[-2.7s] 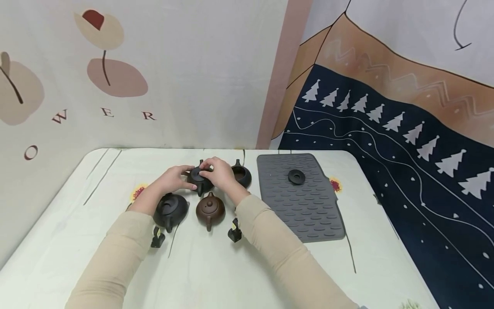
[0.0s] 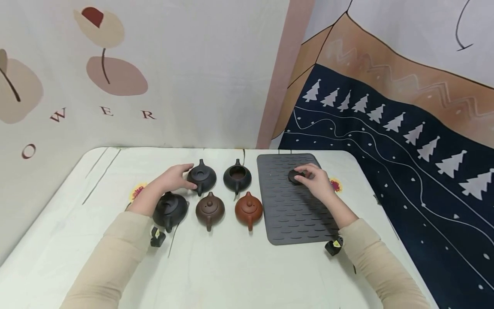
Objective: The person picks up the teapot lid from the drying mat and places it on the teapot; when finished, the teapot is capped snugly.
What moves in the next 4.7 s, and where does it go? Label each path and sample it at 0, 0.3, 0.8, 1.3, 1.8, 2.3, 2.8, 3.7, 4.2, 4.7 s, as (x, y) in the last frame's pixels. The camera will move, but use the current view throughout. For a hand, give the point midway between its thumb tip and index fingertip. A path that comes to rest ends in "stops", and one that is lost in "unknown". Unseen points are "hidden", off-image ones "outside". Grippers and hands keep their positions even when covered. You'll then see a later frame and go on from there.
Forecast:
black round teapot lid: (296, 177) (296, 177) (296, 176) (296, 177) (296, 177) (296, 177) (296, 175) (283, 168) (266, 166) (250, 168)
left hand: (187, 175) (192, 169) (214, 172) (222, 174) (225, 176) stops
right hand: (289, 173) (293, 172) (293, 172) (292, 174) (292, 175) (292, 175) (291, 172) (278, 166) (262, 164) (245, 165)

